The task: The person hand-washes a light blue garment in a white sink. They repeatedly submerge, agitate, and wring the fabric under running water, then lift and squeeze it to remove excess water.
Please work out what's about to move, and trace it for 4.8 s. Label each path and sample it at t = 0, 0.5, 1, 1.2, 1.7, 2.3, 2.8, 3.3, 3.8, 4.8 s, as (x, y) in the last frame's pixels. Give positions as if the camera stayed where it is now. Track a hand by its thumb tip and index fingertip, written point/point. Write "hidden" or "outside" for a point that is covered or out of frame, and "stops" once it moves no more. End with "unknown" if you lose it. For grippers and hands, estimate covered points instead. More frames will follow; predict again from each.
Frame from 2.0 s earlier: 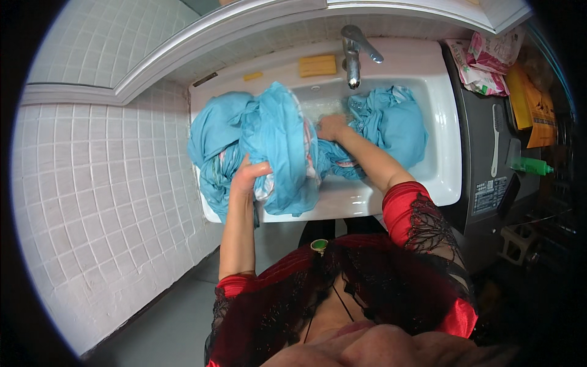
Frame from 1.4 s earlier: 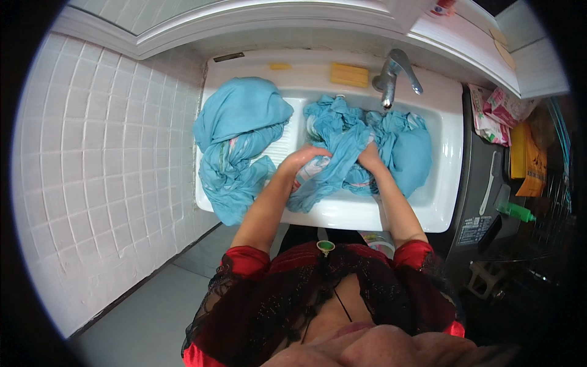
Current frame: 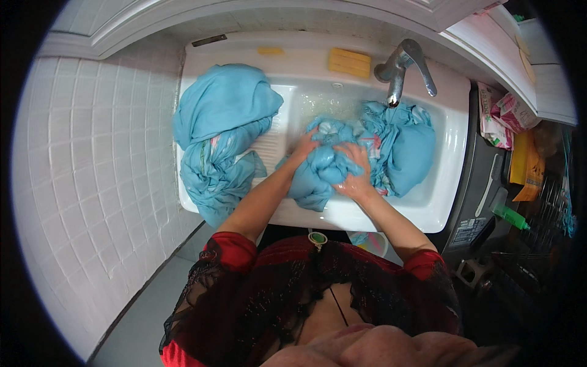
light blue floral garment: (350, 158) (354, 157) (346, 153) (341, 153) (349, 155) (354, 154) (350, 148) (364, 148) (351, 156) (360, 144)
left hand: (324, 142)/(326, 132) (324, 142)/(323, 133) (342, 165)/(319, 135) (338, 161)/(319, 137) (321, 132)/(322, 120) (326, 143)/(320, 134) (334, 155)/(307, 120) (324, 149)/(324, 130) (330, 147)/(323, 132) (315, 140)/(309, 124)
right hand: (327, 174)/(335, 149) (321, 119)/(334, 121) (332, 100)/(366, 92) (321, 112)/(349, 98) (338, 172)/(341, 141) (314, 117)/(323, 100) (346, 100)/(344, 104) (319, 150)/(327, 134) (315, 104)/(328, 91) (340, 174)/(343, 148)

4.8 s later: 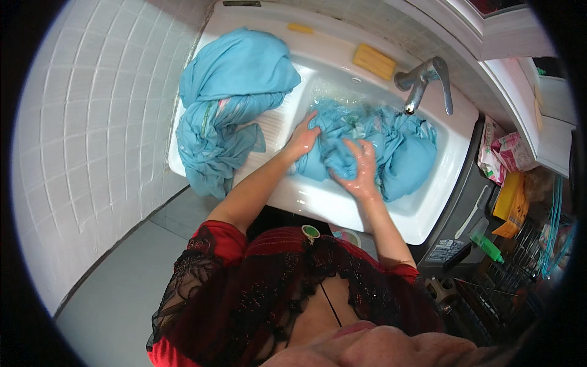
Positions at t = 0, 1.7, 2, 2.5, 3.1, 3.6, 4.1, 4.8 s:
light blue floral garment: (362, 142) (371, 149) (370, 142) (356, 141) (374, 147) (375, 148) (355, 142) (372, 147)
left hand: (318, 129)/(314, 112) (323, 130)/(324, 126) (322, 136)/(319, 131) (318, 134)/(310, 114) (330, 137)/(329, 118) (328, 137)/(329, 134) (320, 135)/(318, 114) (322, 139)/(317, 137)
right hand: (337, 167)/(347, 141) (326, 149)/(337, 136) (318, 117)/(332, 102) (367, 96)/(357, 94) (333, 147)/(341, 134) (325, 108)/(339, 105) (370, 107)/(361, 103) (321, 126)/(328, 111)

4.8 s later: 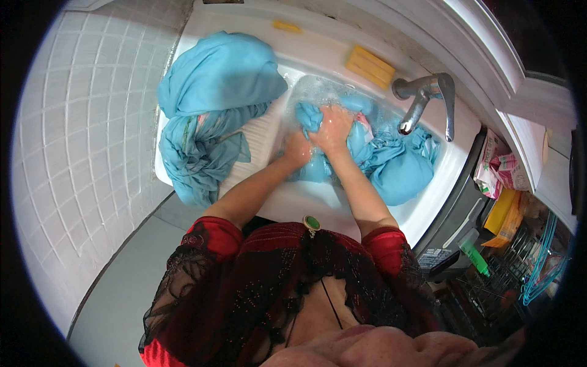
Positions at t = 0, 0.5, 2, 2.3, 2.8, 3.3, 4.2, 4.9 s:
light blue floral garment: (365, 151) (341, 149) (354, 183) (357, 179) (338, 185) (316, 173) (328, 149) (329, 155)
left hand: (313, 140)/(308, 137) (324, 155)/(315, 131) (281, 101)/(311, 87) (323, 139)/(350, 146) (320, 136)/(340, 154) (263, 199)/(277, 155) (287, 173)/(318, 154) (293, 220)/(316, 192)
right hand: (311, 128)/(319, 113) (313, 92)/(320, 83) (385, 230)/(391, 193) (354, 242)/(368, 204) (274, 231)/(283, 208) (280, 228)/(276, 206) (357, 173)/(363, 163) (368, 109)/(358, 105)

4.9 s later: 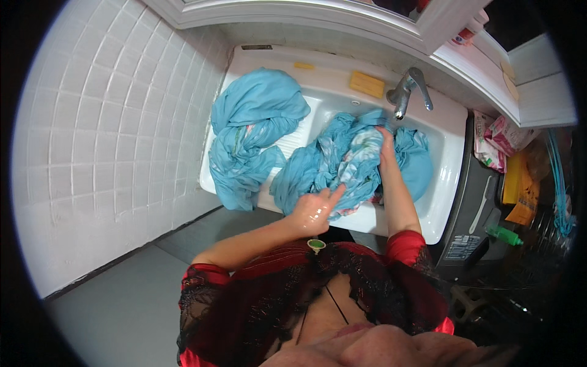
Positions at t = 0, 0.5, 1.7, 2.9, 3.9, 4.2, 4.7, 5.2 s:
light blue floral garment: (349, 163) (352, 161) (366, 174) (349, 186) (338, 181) (327, 169) (350, 160) (343, 159)
left hand: (325, 218)/(342, 186) (330, 191)/(327, 151) (362, 132)/(382, 149) (323, 224)/(334, 210) (282, 209)/(298, 198) (273, 183)/(291, 179) (326, 191)/(335, 187) (330, 194)/(335, 169)
right hand: (374, 125)/(366, 125) (382, 132)/(385, 141) (386, 181)/(382, 161) (440, 134)/(435, 145) (445, 103)/(442, 114) (395, 152)/(381, 177) (383, 130)/(369, 123) (366, 140)/(366, 140)

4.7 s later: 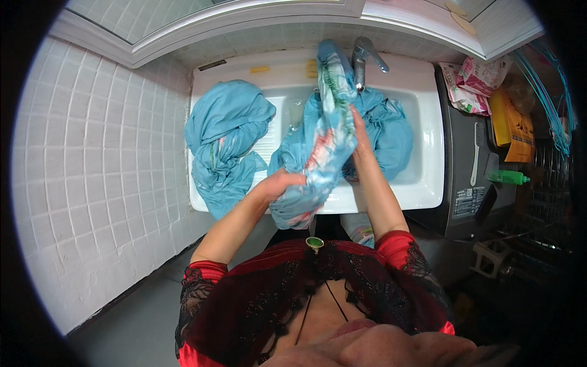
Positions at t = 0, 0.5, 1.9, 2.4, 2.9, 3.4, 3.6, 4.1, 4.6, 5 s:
light blue floral garment: (326, 145) (321, 147) (325, 149) (328, 146) (326, 147) (339, 154) (328, 151) (320, 160) (325, 151) (323, 155)
large yellow soap bar: (312, 68) (312, 68) (353, 108) (389, 74) (379, 74) stops
left hand: (307, 180)/(317, 175) (314, 183)/(313, 158) (323, 196)/(322, 182) (323, 197)/(320, 185) (318, 190)/(315, 167) (331, 208)/(344, 172) (303, 194)/(304, 168) (325, 213)/(310, 169) (314, 181)/(288, 138) (335, 194)/(308, 150)
right hand: (352, 108)/(336, 105) (340, 123)/(341, 123) (354, 111)/(361, 105) (392, 73)/(391, 75) (352, 112)/(365, 116) (361, 130)/(343, 132) (362, 109)/(348, 109) (301, 124)/(331, 100) (343, 102)/(364, 103) (333, 112)/(347, 103)

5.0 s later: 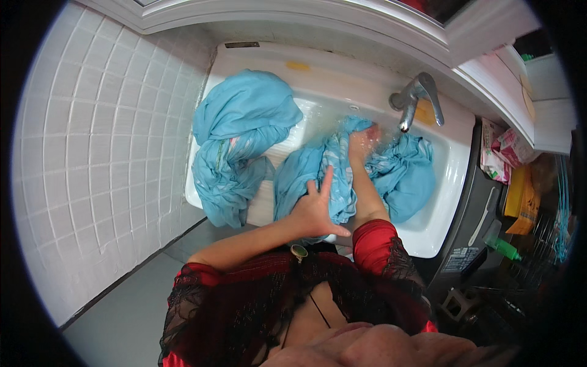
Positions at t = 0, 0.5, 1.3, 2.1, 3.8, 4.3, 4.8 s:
light blue floral garment: (338, 174) (358, 173) (370, 171) (366, 171) (375, 174) (358, 163) (341, 167)
left hand: (341, 225)/(326, 172) (328, 170)/(331, 162) (335, 165)/(330, 155) (331, 157)/(325, 147) (334, 160)/(330, 151) (334, 191)/(317, 149) (331, 209)/(344, 163)
right hand: (357, 128)/(375, 123) (375, 167)/(397, 145) (341, 134)/(358, 121) (332, 181)/(342, 165) (338, 140)/(348, 139) (388, 118)/(381, 117) (340, 181)/(340, 170)

